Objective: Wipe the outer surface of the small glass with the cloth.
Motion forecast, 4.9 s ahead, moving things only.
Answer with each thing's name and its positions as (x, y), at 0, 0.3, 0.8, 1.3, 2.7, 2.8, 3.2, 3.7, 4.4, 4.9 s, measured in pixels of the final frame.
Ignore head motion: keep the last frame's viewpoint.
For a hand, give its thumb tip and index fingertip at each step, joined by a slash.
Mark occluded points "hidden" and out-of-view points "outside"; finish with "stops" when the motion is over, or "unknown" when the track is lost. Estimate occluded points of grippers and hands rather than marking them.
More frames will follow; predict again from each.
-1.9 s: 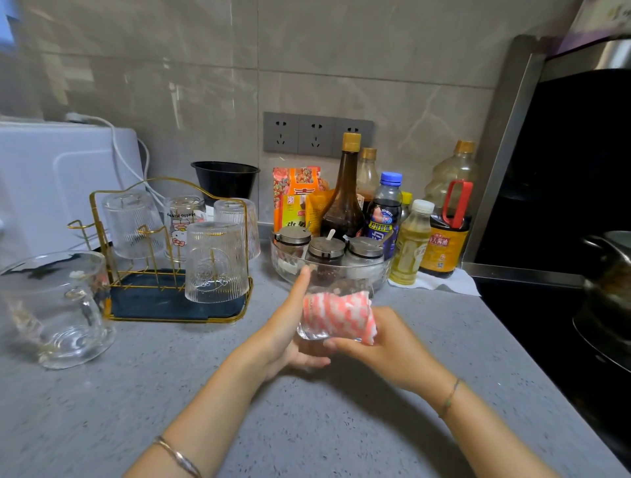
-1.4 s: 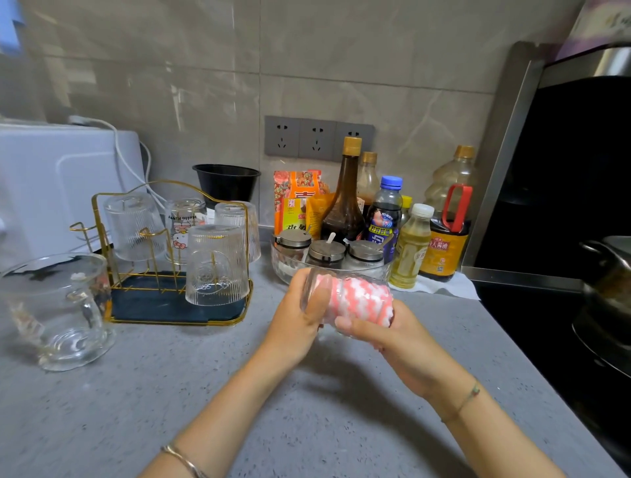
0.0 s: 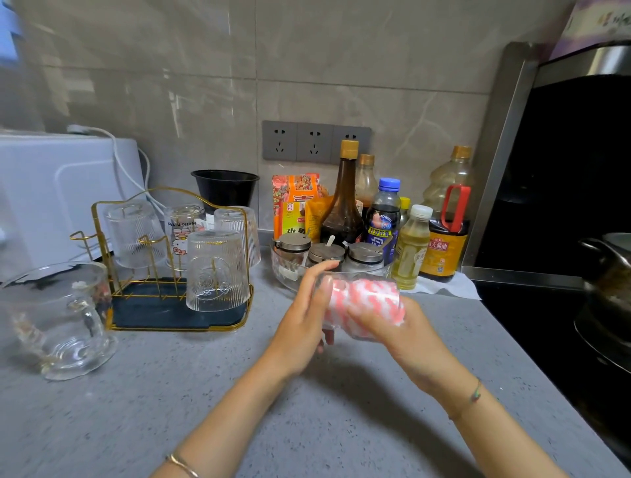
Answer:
pink and white striped cloth: (365, 306) (357, 312) (364, 303) (366, 310) (364, 306) (368, 304) (367, 300) (360, 313) (348, 319) (368, 308)
small clear rounded glass: (355, 303) (352, 313) (355, 305) (356, 312) (353, 304) (356, 306) (360, 302) (350, 310) (344, 318) (352, 311)
left hand: (331, 274)/(345, 261) (317, 275)/(336, 285) (341, 290)/(340, 265) (319, 276)/(358, 313) (338, 284)/(343, 279) (346, 293)/(343, 275) (330, 268)/(348, 278) (331, 277)/(339, 283) (322, 270)/(356, 310) (348, 297)/(344, 281)
right hand: (341, 308)/(341, 305) (330, 327)/(334, 318) (346, 322)/(339, 299) (333, 318)/(345, 317) (329, 325)/(340, 309) (336, 318)/(353, 307) (341, 315)/(347, 301) (326, 346)/(330, 314) (324, 346)/(323, 324) (346, 331)/(336, 303)

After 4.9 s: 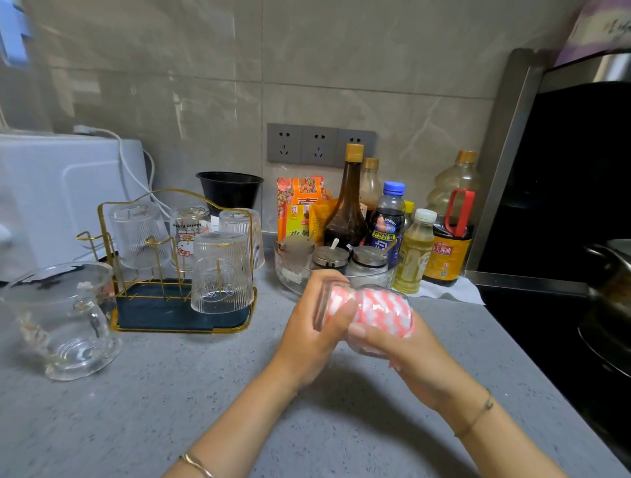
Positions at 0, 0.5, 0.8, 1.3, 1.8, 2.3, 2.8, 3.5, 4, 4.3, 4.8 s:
pink and white striped cloth: (375, 311) (359, 319) (369, 316) (377, 307) (374, 312) (382, 316) (386, 313) (366, 285) (325, 301) (315, 312) (314, 311)
small clear rounded glass: (359, 314) (354, 318) (355, 310) (367, 308) (361, 311) (369, 318) (354, 337) (347, 322) (321, 294) (311, 295) (309, 292)
left hand: (355, 301)/(350, 284) (335, 272)/(356, 316) (339, 281)/(345, 285) (356, 292)/(357, 279) (349, 289)/(349, 286) (334, 268)/(372, 294) (351, 299)/(371, 326) (335, 284)/(374, 307) (303, 266)/(348, 285) (296, 257)/(344, 283) (290, 259)/(340, 276)
right hand: (353, 335)/(343, 307) (333, 334)/(332, 328) (337, 339)/(335, 323) (354, 302)/(359, 313) (354, 315)/(348, 325) (394, 277)/(362, 293) (378, 280)/(376, 299) (367, 293)/(343, 270) (322, 331)/(302, 293) (316, 341)/(291, 304) (323, 340)/(293, 301)

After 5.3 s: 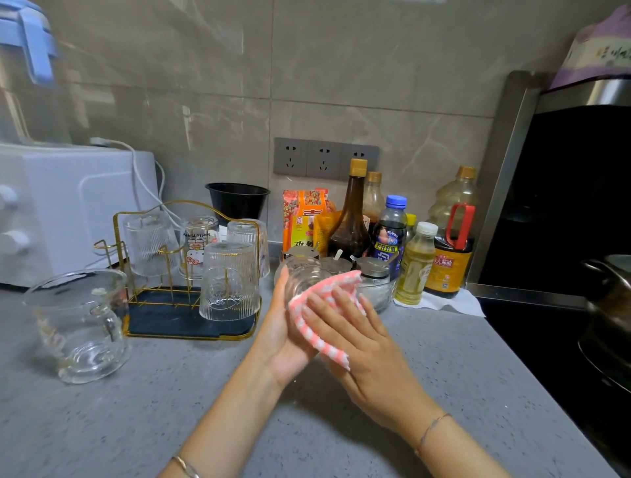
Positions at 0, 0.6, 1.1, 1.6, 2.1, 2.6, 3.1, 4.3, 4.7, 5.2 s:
pink and white striped cloth: (326, 315) (401, 303) (393, 312) (408, 322) (411, 321) (421, 321) (411, 318) (417, 325) (404, 324) (414, 328)
small clear rounded glass: (315, 300) (335, 309) (354, 327) (373, 339) (375, 329) (383, 320) (374, 323) (380, 324) stops
left hand: (292, 264)/(347, 290) (332, 289)/(358, 307) (356, 307)/(369, 312) (386, 334)/(364, 315) (395, 349)/(374, 299) (409, 357)/(372, 293) (359, 300)/(394, 325) (402, 352)/(373, 301) (361, 302)/(382, 330) (399, 347)/(366, 313)
right hand: (325, 345)/(303, 304) (418, 275)/(391, 295) (419, 274)/(377, 289) (388, 291)/(401, 318) (406, 275)/(394, 308) (418, 279)/(417, 316) (400, 279)/(395, 318) (421, 280)/(416, 321) (401, 284)/(391, 322) (419, 283)/(416, 323)

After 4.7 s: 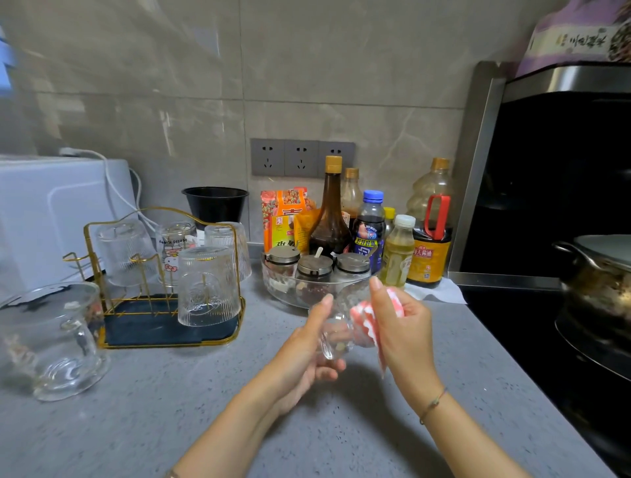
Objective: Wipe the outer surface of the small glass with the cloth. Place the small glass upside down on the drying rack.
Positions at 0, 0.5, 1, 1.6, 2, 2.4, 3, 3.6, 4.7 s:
pink and white striped cloth: (377, 316) (389, 320) (382, 317) (377, 319) (386, 321) (380, 323) (374, 330) (327, 378) (327, 378)
small clear rounded glass: (351, 321) (355, 320) (352, 319) (345, 322) (350, 323) (345, 321) (312, 301) (198, 360) (51, 297)
left hand: (336, 298)/(359, 324) (374, 340)/(343, 308) (349, 293)/(348, 315) (341, 299)/(353, 318) (366, 338)/(346, 303) (357, 335)/(346, 307) (311, 290)/(300, 297) (151, 340)/(208, 303) outside/(72, 248)
right hand: (374, 277)/(366, 316) (393, 276)/(391, 315) (377, 273)/(369, 311) (366, 279)/(367, 319) (382, 280)/(380, 317) (382, 275)/(372, 312) (382, 281)/(374, 309) (275, 329)/(271, 312) (29, 277)/(36, 227)

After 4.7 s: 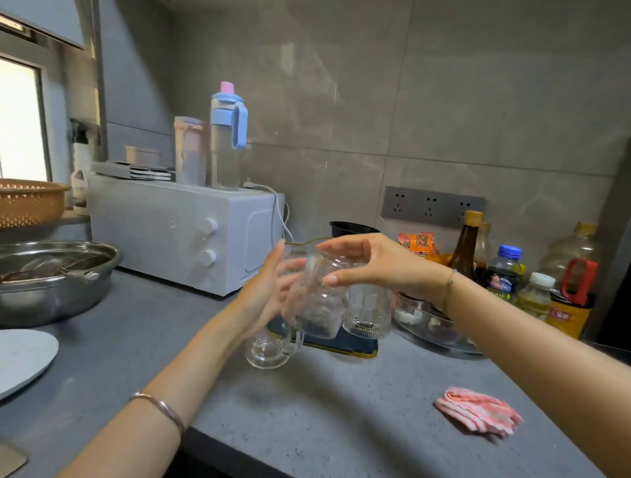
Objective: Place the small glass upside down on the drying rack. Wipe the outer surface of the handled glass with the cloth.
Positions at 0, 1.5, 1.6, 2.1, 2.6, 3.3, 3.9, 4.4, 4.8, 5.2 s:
pink and white striped cloth: (478, 411) (478, 411) (478, 411) (478, 411) (478, 411) (478, 411) (472, 408) (476, 404) (532, 331) (505, 329)
clear glass mug with handle: (270, 330) (272, 325) (271, 325) (322, 331) (461, 343) (465, 322) (443, 317) (443, 326) (454, 339) (467, 350)
left hand: (287, 241)/(317, 263) (295, 310)/(259, 276) (295, 311)/(259, 275) (338, 314)/(304, 260) (480, 285)/(428, 257) (492, 316)/(451, 292) (448, 311)/(452, 309) (454, 315)/(452, 319) (457, 323)/(464, 330) (467, 324)/(463, 324)
right hand: (325, 281)/(315, 248) (314, 291)/(320, 256) (319, 282)/(324, 251) (355, 297)/(349, 262) (460, 319)/(446, 285) (502, 319)/(484, 309) (468, 398)/(471, 393) (468, 383)/(496, 401) (531, 334)/(535, 329) (497, 341)/(485, 308)

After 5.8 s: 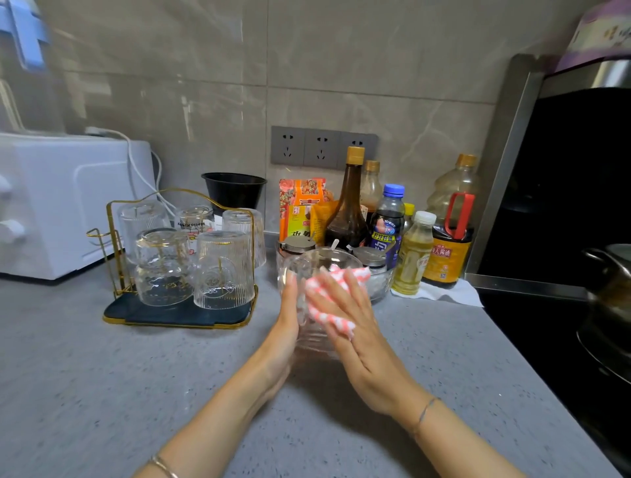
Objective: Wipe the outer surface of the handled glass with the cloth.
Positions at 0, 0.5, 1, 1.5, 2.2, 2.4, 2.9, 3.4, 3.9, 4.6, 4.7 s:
pink and white striped cloth: (335, 297) (338, 295) (336, 305) (359, 286) (333, 307) (339, 310) (364, 283) (341, 296) (386, 271) (333, 307) (331, 308)
clear glass mug with handle: (324, 300) (324, 293) (334, 282) (342, 298) (330, 279) (338, 284) (347, 299) (330, 281) (353, 304) (336, 275) (337, 276)
left hand: (296, 276)/(338, 283) (286, 273)/(335, 279) (304, 273)/(346, 289) (314, 279)/(351, 288) (305, 274)/(343, 284) (310, 280)/(350, 289) (323, 286)/(353, 296) (307, 277)/(343, 283) (341, 296)/(361, 307) (301, 273)/(346, 284) (302, 273)/(350, 282)
right hand: (329, 314)/(309, 280) (334, 310)/(316, 272) (327, 320)/(309, 285) (354, 296)/(333, 263) (316, 328)/(300, 298) (319, 339)/(301, 300) (361, 288)/(342, 258) (334, 311)/(314, 275) (383, 275)/(374, 234) (322, 326)/(305, 287) (322, 326)/(306, 284)

